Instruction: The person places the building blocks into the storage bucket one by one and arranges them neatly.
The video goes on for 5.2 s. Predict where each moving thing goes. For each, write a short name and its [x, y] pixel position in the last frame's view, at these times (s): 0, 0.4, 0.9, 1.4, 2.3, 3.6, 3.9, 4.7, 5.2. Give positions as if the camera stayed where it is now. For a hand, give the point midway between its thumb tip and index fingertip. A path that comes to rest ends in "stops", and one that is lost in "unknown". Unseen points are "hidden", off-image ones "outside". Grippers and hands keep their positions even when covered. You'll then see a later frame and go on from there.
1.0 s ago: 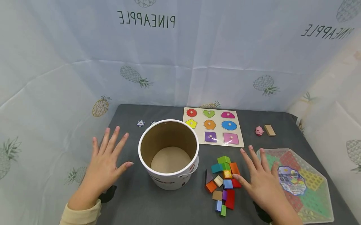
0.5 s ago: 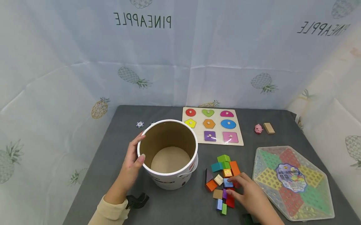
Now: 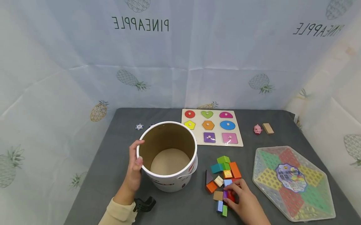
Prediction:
purple block: [225, 195] [226, 193] [212, 157] [167, 152] [173, 155] stops
small green block: [225, 211] [225, 211] [225, 211] [225, 211] [225, 211] [185, 156] [172, 155] [166, 154] [166, 154]
right hand: [224, 199] [224, 198] [211, 162] [167, 159] [218, 201] [183, 165] [165, 160] [205, 196] [210, 218]

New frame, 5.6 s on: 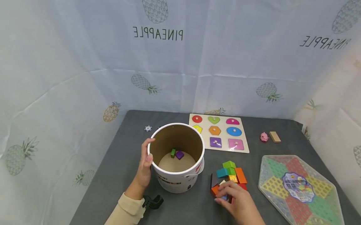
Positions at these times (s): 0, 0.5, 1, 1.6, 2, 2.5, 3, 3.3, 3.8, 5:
light blue block: [224, 198] [204, 151] [178, 151] [175, 170] [175, 170] [175, 170] [175, 170] [175, 170] [175, 170] hidden
long red block: [237, 202] [237, 202] [237, 202] [237, 202] [237, 202] [237, 204] [243, 203] [231, 173] [182, 147] [190, 167]
right hand: [218, 203] [200, 160] [175, 157] [216, 180] [230, 218] [233, 215] [237, 213] [227, 183] [178, 157] [226, 167]

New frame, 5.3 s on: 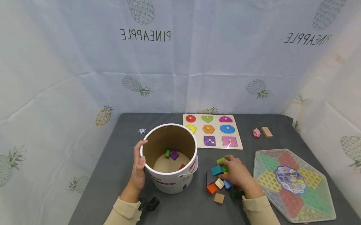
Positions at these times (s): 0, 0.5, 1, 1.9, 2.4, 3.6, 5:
teal block: [217, 170] [212, 158] [181, 138] [170, 163] stops
light blue block: [228, 184] [228, 184] hidden hidden [229, 184] [188, 151] [184, 161]
right hand: [219, 172] [215, 161] [182, 144] [197, 148] [230, 188] [185, 155] [212, 201]

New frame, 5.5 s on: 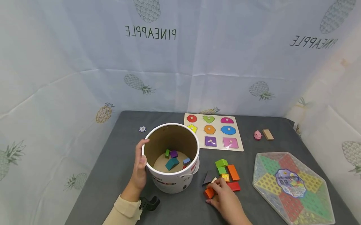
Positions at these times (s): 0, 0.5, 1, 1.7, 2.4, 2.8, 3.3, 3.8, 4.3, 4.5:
small orange block: [210, 193] [213, 157] [173, 143] [160, 167] stops
tan wooden block: [218, 201] [218, 201] [218, 201] [218, 201] [217, 202] [217, 184] [183, 146] hidden hidden hidden
right hand: [207, 198] [210, 159] [170, 148] [192, 156] [213, 212] [212, 189] [180, 153] [171, 153] [205, 146] [202, 166]

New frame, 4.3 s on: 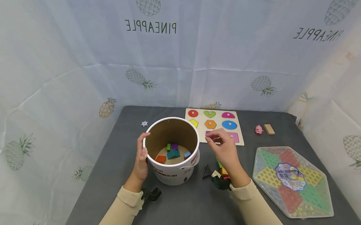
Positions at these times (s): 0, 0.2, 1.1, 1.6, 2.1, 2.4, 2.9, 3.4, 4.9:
dark brown triangular block: [207, 172] [207, 172] [211, 150] [187, 136] [173, 152] [177, 154] [185, 157] stops
long lime green block: [222, 157] [222, 157] [222, 157] [222, 157] [222, 157] [222, 157] [222, 157] [219, 160] [168, 163]
right hand: [204, 141] [202, 160] [208, 154] [182, 140] [167, 156] [176, 147] [213, 155] [220, 162] [170, 149]

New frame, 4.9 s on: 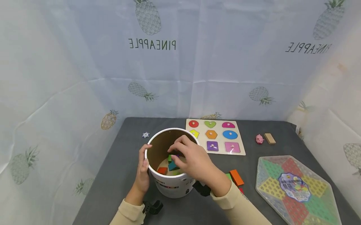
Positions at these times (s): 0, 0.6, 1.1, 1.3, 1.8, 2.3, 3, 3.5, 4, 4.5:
small cream wooden block: [219, 188] [219, 188] [217, 186] [216, 185] [213, 182] [196, 152] hidden hidden hidden hidden
right hand: [171, 157] [213, 189] [214, 203] [215, 201] [210, 185] [194, 157] [172, 165] [221, 195] [229, 202] [229, 203]

